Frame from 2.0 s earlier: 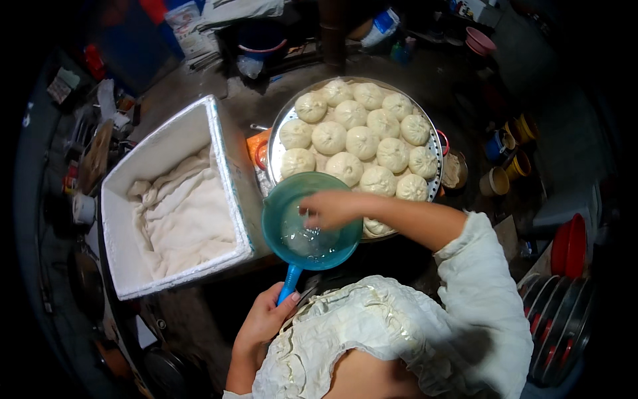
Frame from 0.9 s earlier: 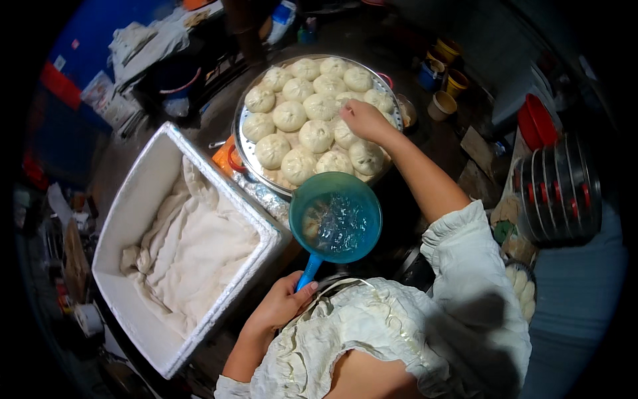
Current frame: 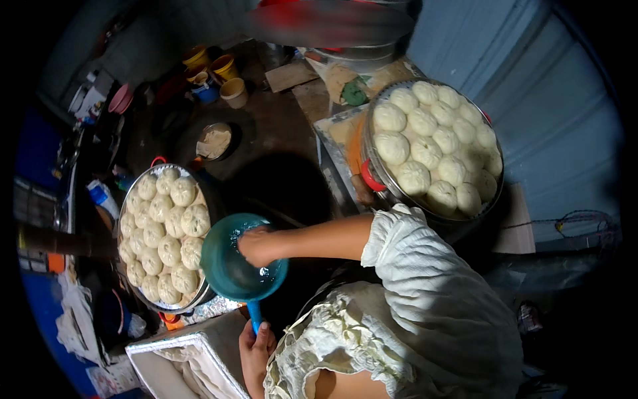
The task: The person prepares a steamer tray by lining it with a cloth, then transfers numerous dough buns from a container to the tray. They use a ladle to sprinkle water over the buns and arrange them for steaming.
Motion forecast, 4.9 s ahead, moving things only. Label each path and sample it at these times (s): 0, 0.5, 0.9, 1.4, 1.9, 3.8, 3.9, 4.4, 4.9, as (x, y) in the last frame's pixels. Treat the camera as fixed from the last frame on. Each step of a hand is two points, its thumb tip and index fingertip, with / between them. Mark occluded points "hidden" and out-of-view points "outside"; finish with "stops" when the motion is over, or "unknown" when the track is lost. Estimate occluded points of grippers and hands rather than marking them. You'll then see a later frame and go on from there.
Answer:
blue plastic water ladle: (244, 257) (372, 192) (422, 147) (437, 129) (488, 126) (398, 217) (391, 217) (265, 249) (243, 175)
left hand: (265, 322)/(268, 331) (333, 276)/(331, 283) (355, 236)/(353, 245) (368, 210)/(364, 220) (402, 190)/(398, 200) (350, 283)/(345, 290) (350, 283)/(345, 291) (310, 285)/(310, 292) (223, 262)/(207, 253)
right hand: (251, 256)/(255, 252) (388, 111)/(385, 121) (344, 176)/(352, 179) (459, 96)/(455, 97) (408, 94)/(420, 103) (339, 220)/(353, 223) (354, 180)/(370, 186) (334, 135)/(335, 142) (298, 160)/(302, 166)

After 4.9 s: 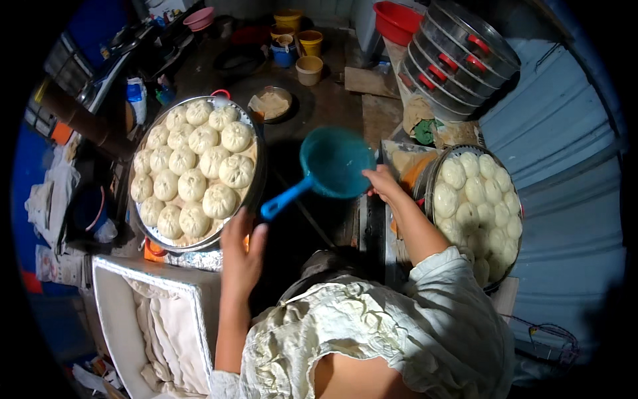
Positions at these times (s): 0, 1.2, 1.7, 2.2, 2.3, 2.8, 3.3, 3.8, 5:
blue plastic water ladle: (336, 164) (387, 126) stops
white foam box lined with cloth: (158, 329) (158, 329) (158, 329) (158, 329) (158, 329) (158, 329) (158, 329) (158, 329) (187, 340)
white pleated bun: (219, 200) (219, 200) (217, 204) (218, 205) (218, 206) (182, 225) (172, 375) outside outside
white pleated bun: (236, 171) (236, 171) (238, 175) (239, 173) (239, 168) (256, 107) (142, 200) (160, 342) (205, 393)
left hand: (263, 231)/(248, 213) (260, 263)/(250, 255) (234, 203)/(218, 190) (235, 199)/(218, 193) (227, 200)/(211, 197) (168, 244)/(173, 223) (160, 372)/(160, 366) (234, 392)/(227, 388) outside
right hand: (365, 170)/(364, 177) (327, 161)/(325, 158) (243, 190)/(224, 177) (245, 186)/(229, 179) (244, 177)/(232, 170) (263, 91)/(250, 100) (122, 176)/(121, 201) (141, 338)/(156, 341) (228, 390)/(202, 388)

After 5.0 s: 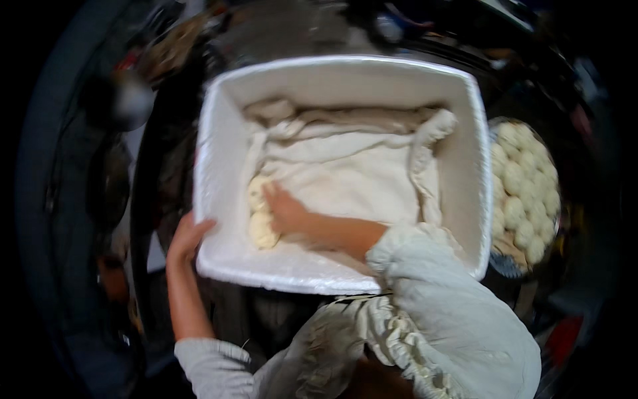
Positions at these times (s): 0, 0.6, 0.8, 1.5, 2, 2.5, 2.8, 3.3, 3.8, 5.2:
white foam box lined with cloth: (341, 175) (361, 177) (346, 168) stops
white pleated bun: (510, 210) (510, 210) (510, 210) (499, 208) (523, 154) (298, 116) (278, 158) (258, 165) stops
white pleated bun: (521, 232) (521, 232) (521, 232) (508, 227) (544, 233) (541, 191) (394, 163) (261, 137) (272, 135) (258, 134)
white pleated bun: (532, 248) (532, 248) (532, 248) (532, 248) (532, 248) (532, 248) (532, 248) (532, 248) (532, 248) (546, 264)
left hand: (213, 223)/(214, 213) (293, 158)/(285, 123) (489, 197)/(511, 169) (500, 221)/(509, 209) (519, 145)/(522, 139) (270, 100)/(297, 92) (286, 162)/(287, 150) (275, 183)/(277, 169) (285, 144)/(289, 120) (479, 196)/(476, 189)
right hand: (273, 225)/(266, 185) (462, 167)/(466, 140) (546, 244)/(551, 236) (503, 238)/(513, 224) (554, 243)/(550, 230) (567, 183)/(542, 164) (400, 134)/(385, 141) (261, 142)/(267, 118) (325, 128)/(317, 113) (553, 269)/(553, 259)

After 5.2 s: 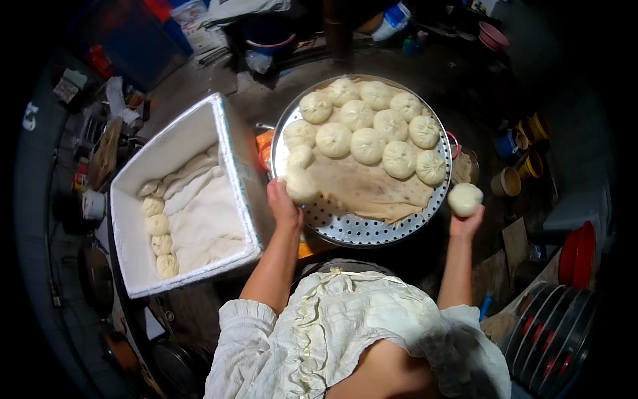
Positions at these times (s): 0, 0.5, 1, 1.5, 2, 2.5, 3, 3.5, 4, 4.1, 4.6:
white pleated bun: (300, 186) (137, 196) (183, 267) (175, 274) (172, 270) (168, 266) stops
white pleated bun: (465, 199) (360, 156) (181, 220) (169, 250) (167, 243) stops
white pleated bun: (299, 135) (299, 135) (299, 135) (299, 135) (299, 135) (299, 138) (230, 75) (164, 217) (165, 226) (162, 223) (160, 220)
white pleated bun: (300, 158) (300, 158) (300, 158) (300, 158) (300, 158) (313, 174) (408, 151) (186, 179) (167, 204) (167, 201) (160, 200)
left hand: (281, 181)/(283, 175) (123, 201)/(139, 177) (187, 272)/(184, 260) (176, 275)/(175, 265) (250, 148)/(251, 124) (309, 147)/(307, 128) (208, 80)/(225, 70) (171, 214)/(166, 205) (179, 238)/(175, 226) (178, 237)/(174, 227) (230, 134)/(231, 109)
right hand: (476, 201)/(472, 190) (384, 128)/(341, 127) (171, 200)/(177, 214) (180, 250)/(176, 236) (307, 164)/(308, 150) (308, 191)/(309, 181) (432, 149)/(414, 136) (176, 159)/(181, 169) (171, 211)/(168, 192) (172, 206)/(170, 190) (334, 147)/(330, 127)

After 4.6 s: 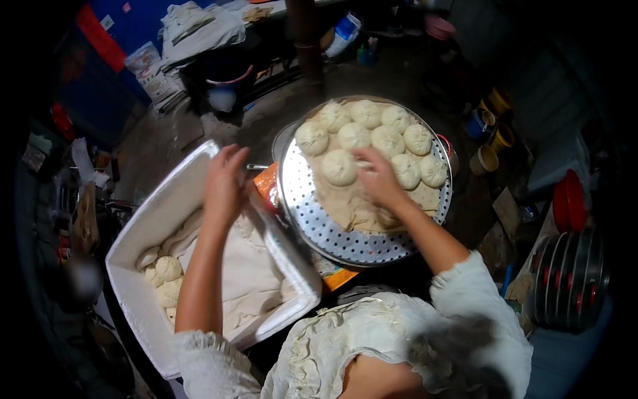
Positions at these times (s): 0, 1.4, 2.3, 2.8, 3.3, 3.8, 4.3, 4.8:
white pleated bun: (312, 138) (146, 232) (212, 326) (204, 321) stops
white pleated bun: (433, 171) (419, 146) (191, 306) (191, 301) stops
white pleated bun: (333, 117) (333, 117) (333, 117) (333, 117) (330, 118) (313, 126) (187, 126) (184, 325)
white pleated bun: (418, 140) (418, 140) (418, 140) (418, 140) (412, 143) (454, 136) (418, 140) (181, 275)
left hand: (241, 182)/(239, 154) (138, 225)/(145, 212) (215, 334)/(211, 333) (236, 179)/(239, 146) (343, 126)/(335, 112) (307, 117)/(300, 116) (153, 119)/(184, 102) (188, 317)/(181, 304)
right hand: (356, 174)/(349, 156) (443, 134)/(408, 126) (208, 310)/(194, 288) (368, 137)/(363, 123) (408, 158)/(402, 138) (468, 136)/(456, 129) (441, 118)/(403, 115) (167, 260)/(174, 263)

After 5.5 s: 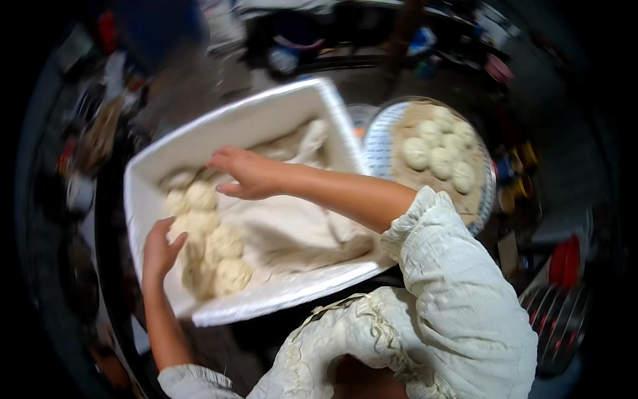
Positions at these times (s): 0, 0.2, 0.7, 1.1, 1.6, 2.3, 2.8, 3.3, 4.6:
white pleated bun: (443, 119) (443, 119) (441, 124) (440, 122) (442, 110) (451, 108) (178, 198) (179, 206) (256, 195)
white pleated bun: (463, 134) (463, 134) (463, 134) (463, 137) (470, 151) (507, 142) (305, 151) (172, 183) (254, 170)
left hand: (184, 237)/(173, 220) (307, 143)/(310, 109) (441, 135)/(452, 124) (437, 131)/(443, 117) (433, 96)/(439, 104) (432, 81)/(443, 100) (186, 198)/(177, 183) (191, 216)/(185, 204) (440, 179)/(452, 161)
right hand: (224, 188)/(213, 164) (423, 114)/(424, 99) (465, 149)/(455, 134) (463, 151)/(457, 136) (469, 154)/(468, 142) (524, 146)/(511, 136) (314, 117)/(296, 135) (172, 185)/(178, 164) (453, 191)/(458, 168)

